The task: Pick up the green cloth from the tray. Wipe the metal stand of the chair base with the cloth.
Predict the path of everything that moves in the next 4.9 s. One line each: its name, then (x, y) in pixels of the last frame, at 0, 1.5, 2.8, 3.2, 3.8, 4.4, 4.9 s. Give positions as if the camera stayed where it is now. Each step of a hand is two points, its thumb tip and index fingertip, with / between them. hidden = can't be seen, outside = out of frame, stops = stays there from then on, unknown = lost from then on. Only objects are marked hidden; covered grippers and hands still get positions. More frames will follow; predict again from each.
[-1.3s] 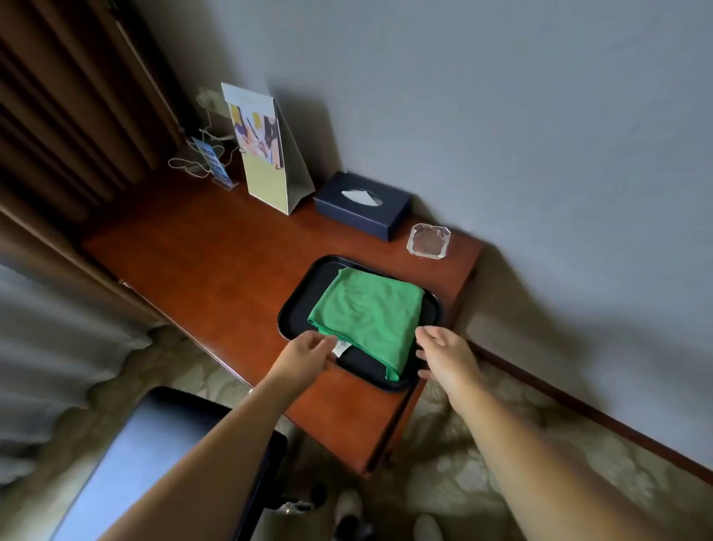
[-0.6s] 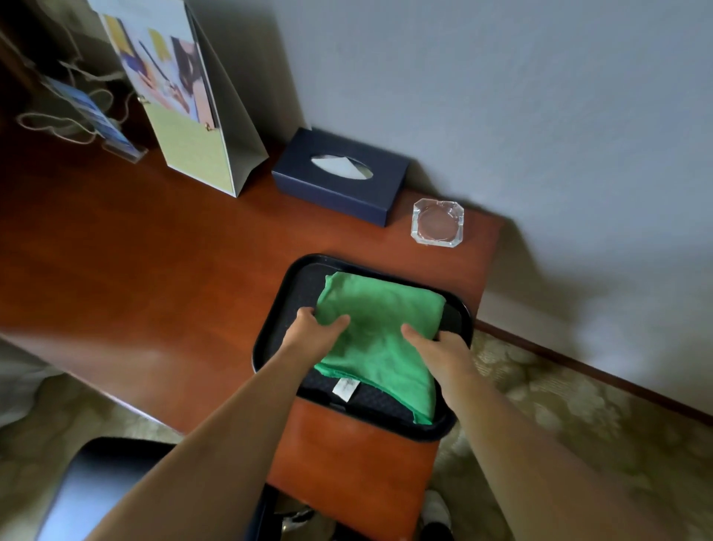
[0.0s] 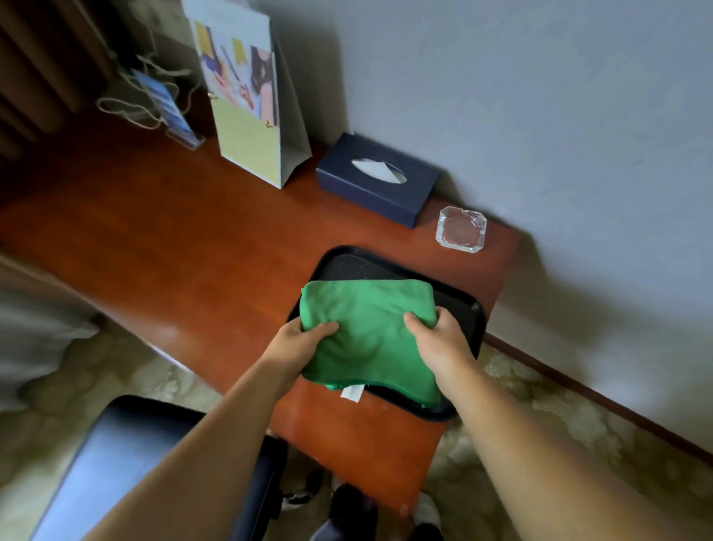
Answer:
green cloth: (369, 335) outside outside (289, 529) (268, 512) stops
left hand: (337, 324)/(333, 322) outside outside outside/(277, 535) (253, 527)/(250, 519) (252, 520)/(265, 503) (266, 507)/(279, 494)
right hand: (408, 309)/(413, 312) outside outside (292, 502)/(289, 496) (268, 495)/(274, 459) (268, 515)/(277, 498) (269, 508)/(280, 502)

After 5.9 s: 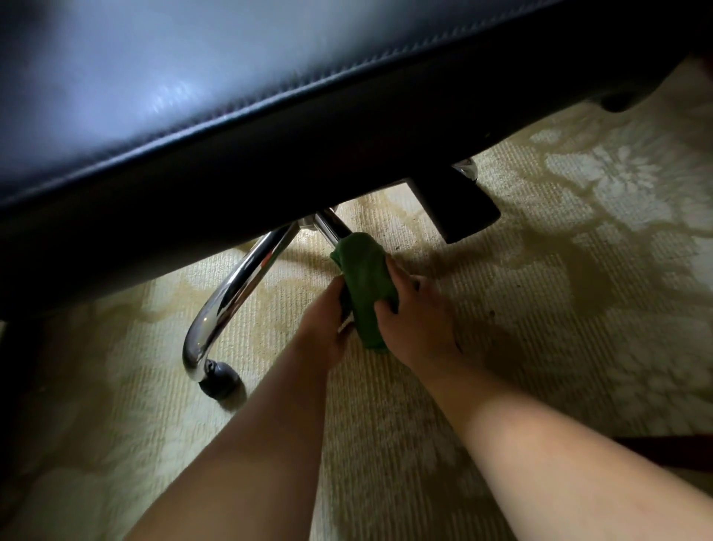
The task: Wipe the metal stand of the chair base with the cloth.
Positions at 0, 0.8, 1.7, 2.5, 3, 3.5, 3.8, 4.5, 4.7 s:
green cloth: (367, 286) (364, 282) (358, 252) (394, 288) (407, 319) (394, 303) (387, 286) (397, 311) (396, 308)
left hand: (349, 277)/(364, 284) (328, 270)/(379, 274) (348, 209)/(339, 238) (387, 262)/(376, 273) (442, 350)/(428, 326) (421, 314)/(412, 302) (407, 291)/(398, 285) (430, 331)/(417, 309) (426, 326)/(418, 307)
right hand: (378, 298)/(391, 253) (371, 308)/(390, 253) (379, 318)/(388, 263) (444, 274)/(434, 263) (426, 280)/(424, 287) (418, 276)/(416, 285) (421, 274)/(416, 285) (428, 278)/(423, 293) (424, 280)/(420, 296)

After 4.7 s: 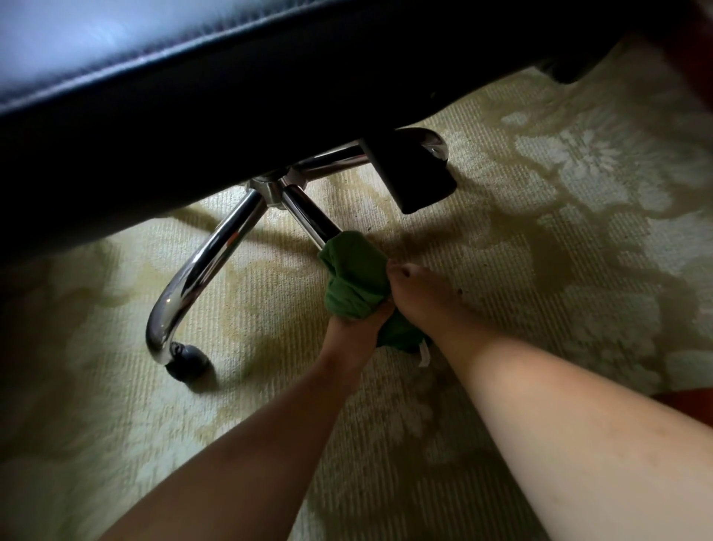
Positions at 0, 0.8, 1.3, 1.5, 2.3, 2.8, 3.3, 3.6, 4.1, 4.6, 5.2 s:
green cloth: (364, 286) (324, 224) (326, 219) (329, 219) (331, 231) (330, 225) (322, 226) (320, 234) (319, 234) (317, 227) (332, 233)
left hand: (392, 303)/(386, 285) (343, 221)/(339, 245) (326, 206)/(317, 221) (327, 211)/(317, 225) (327, 206)/(321, 225) (316, 181)/(311, 204) (292, 201)/(304, 224) (299, 222)/(309, 239) (302, 228)/(319, 245) (286, 209)/(293, 221) (316, 211)/(321, 232)
right hand: (391, 257)/(389, 274) (363, 266)/(361, 239) (389, 272)/(388, 244) (391, 267)/(392, 242) (340, 289)/(334, 244) (338, 289)/(329, 236) (336, 286)/(341, 219) (334, 284)/(338, 222) (326, 288)/(330, 224) (333, 288)/(328, 231) (338, 264)/(359, 252)

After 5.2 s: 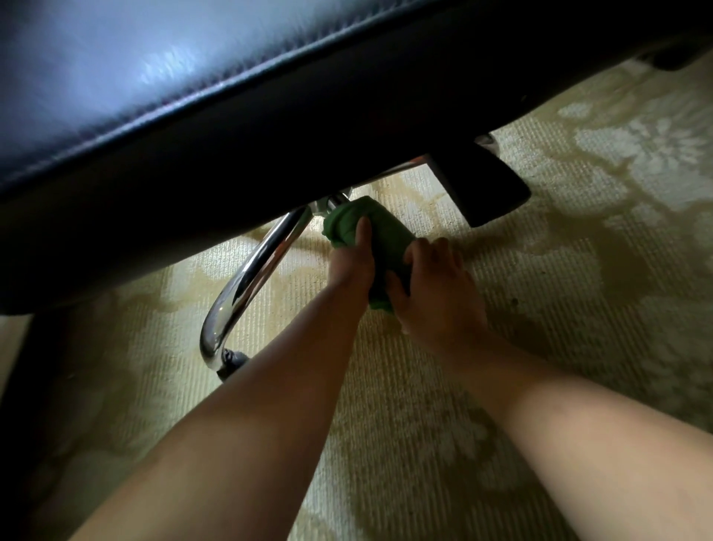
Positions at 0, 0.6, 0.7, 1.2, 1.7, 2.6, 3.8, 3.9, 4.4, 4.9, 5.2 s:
green cloth: (380, 242) (371, 237) (369, 232) (374, 236) (428, 304) (420, 299) (404, 276) (410, 283) (415, 292) (375, 240) (371, 238)
left hand: (362, 219)/(367, 241) (346, 199)/(348, 227) (341, 194)/(341, 220) (348, 193)/(346, 224) (405, 268)/(416, 284) (415, 283)/(424, 287) (402, 255)/(403, 276) (407, 263)/(408, 283) (420, 277)/(422, 284) (368, 220)/(367, 244) (353, 198)/(347, 225)
right hand: (388, 275)/(409, 263) (389, 292)/(399, 243) (392, 292)/(401, 243) (433, 281)/(441, 240) (450, 257)/(444, 269) (429, 249)/(427, 270) (413, 264)/(423, 267) (418, 266)/(427, 279) (426, 259)/(429, 274) (384, 259)/(398, 227) (390, 271)/(399, 236)

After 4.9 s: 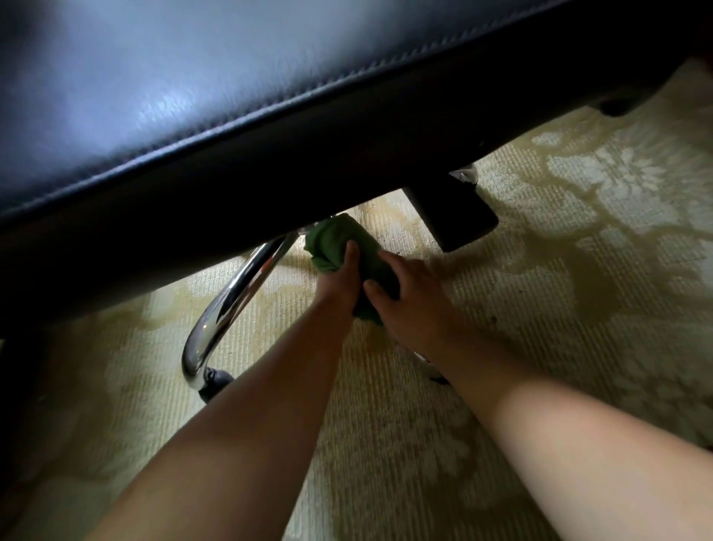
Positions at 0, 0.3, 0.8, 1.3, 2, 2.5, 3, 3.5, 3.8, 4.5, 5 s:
green cloth: (359, 260) (355, 258) (361, 261) (392, 300) (352, 256) (362, 269) (415, 328) (405, 314) (366, 276) (341, 249) (359, 256)
left hand: (353, 241)/(351, 263) (338, 219)/(333, 244) (348, 238)/(338, 253) (383, 280)/(386, 298) (338, 221)/(328, 249) (345, 248)/(359, 270) (414, 317)/(413, 312) (404, 291)/(394, 299) (349, 250)/(361, 279) (378, 242)/(314, 234) (346, 219)/(331, 241)
right hand: (367, 279)/(381, 248) (372, 290)/(382, 256) (398, 279)/(405, 261) (405, 273)/(411, 266) (380, 299)/(382, 277) (390, 291)/(397, 267) (433, 277)/(429, 300) (428, 271)/(420, 295) (398, 281)/(394, 265) (375, 300)/(370, 273) (385, 302)/(381, 266)

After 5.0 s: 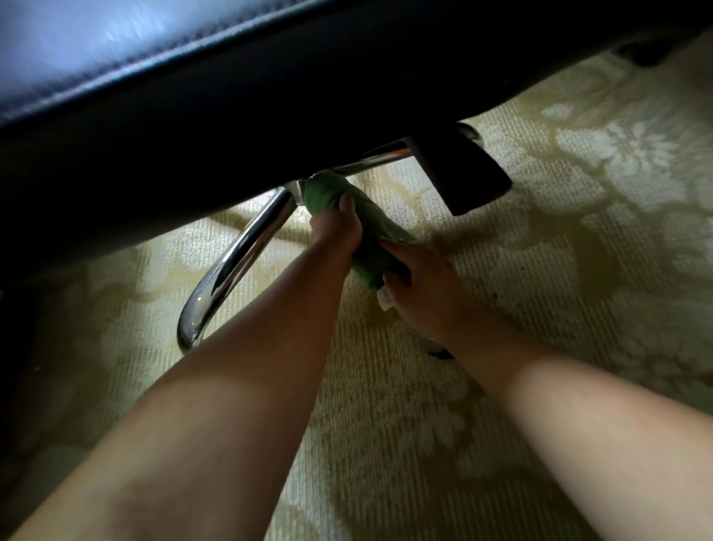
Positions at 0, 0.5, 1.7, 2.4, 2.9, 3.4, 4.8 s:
green cloth: (360, 226) (377, 249) (369, 237) (424, 306) (431, 317) (414, 294) (382, 259)
left hand: (347, 188)/(331, 212) (380, 236)/(373, 259) (352, 190)/(337, 216) (408, 275)/(410, 281) (439, 302)/(436, 301) (418, 267)/(421, 287) (387, 214)/(385, 252)
right hand: (386, 273)/(383, 237) (402, 241)/(398, 229) (425, 251)/(416, 239) (436, 244)/(432, 250) (436, 251)/(436, 253) (433, 247)/(434, 248) (380, 262)/(394, 235)

